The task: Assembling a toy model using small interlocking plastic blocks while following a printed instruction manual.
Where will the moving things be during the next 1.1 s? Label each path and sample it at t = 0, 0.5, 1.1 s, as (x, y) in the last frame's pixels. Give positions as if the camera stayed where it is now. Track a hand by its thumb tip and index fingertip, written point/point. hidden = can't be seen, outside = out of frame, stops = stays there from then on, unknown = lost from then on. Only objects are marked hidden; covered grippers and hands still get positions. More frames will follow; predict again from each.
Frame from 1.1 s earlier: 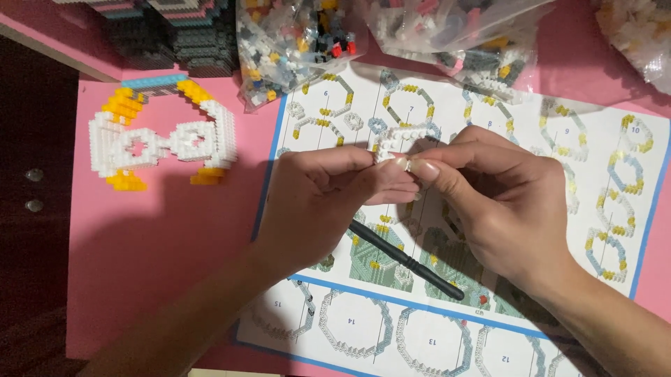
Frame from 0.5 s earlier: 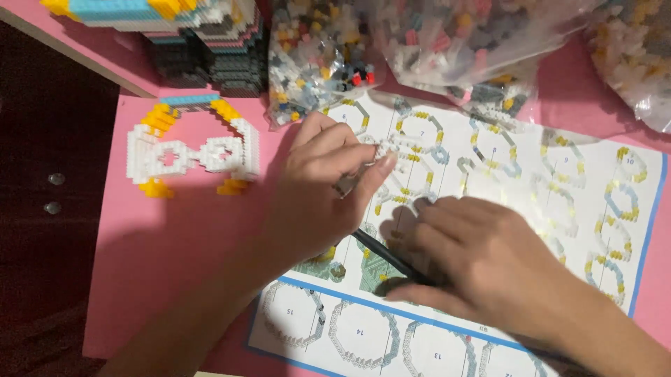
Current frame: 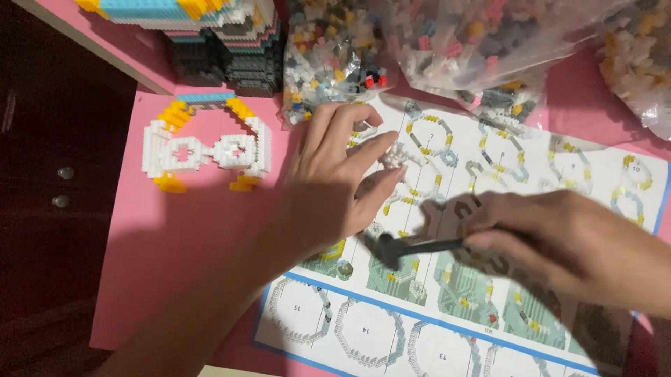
small black mallet: (440, 246) (495, 145) (493, 169)
left hand: (399, 168)/(392, 134) (398, 158)/(401, 150) (385, 166)/(404, 140)
right hand: (476, 251)/(469, 250) (551, 145)/(549, 181) (545, 150)/(541, 194)

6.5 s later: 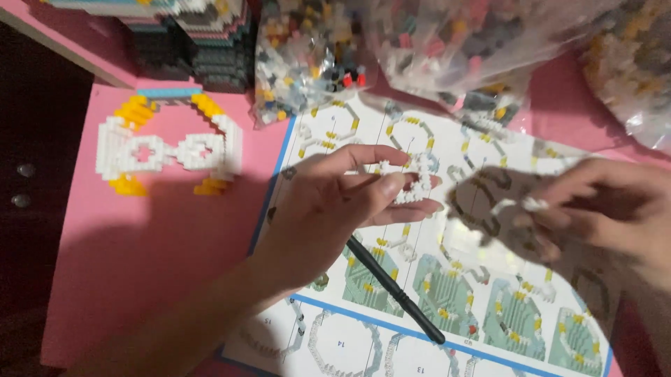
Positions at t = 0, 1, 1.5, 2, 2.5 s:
white interlocking block assembly: (412, 180) (407, 176) (411, 183) (407, 187) (423, 213)
small white block: (535, 205) (504, 180) (497, 177) (494, 183) (468, 205)
left hand: (396, 184)/(413, 169) (391, 183)/(398, 176) (389, 182)/(405, 165) (387, 184)/(398, 176) (405, 212)/(419, 189)
right hand: (538, 214)/(530, 205) (509, 191)/(504, 171) (501, 190)/(497, 171) (501, 193)/(495, 175) (473, 212)/(466, 194)

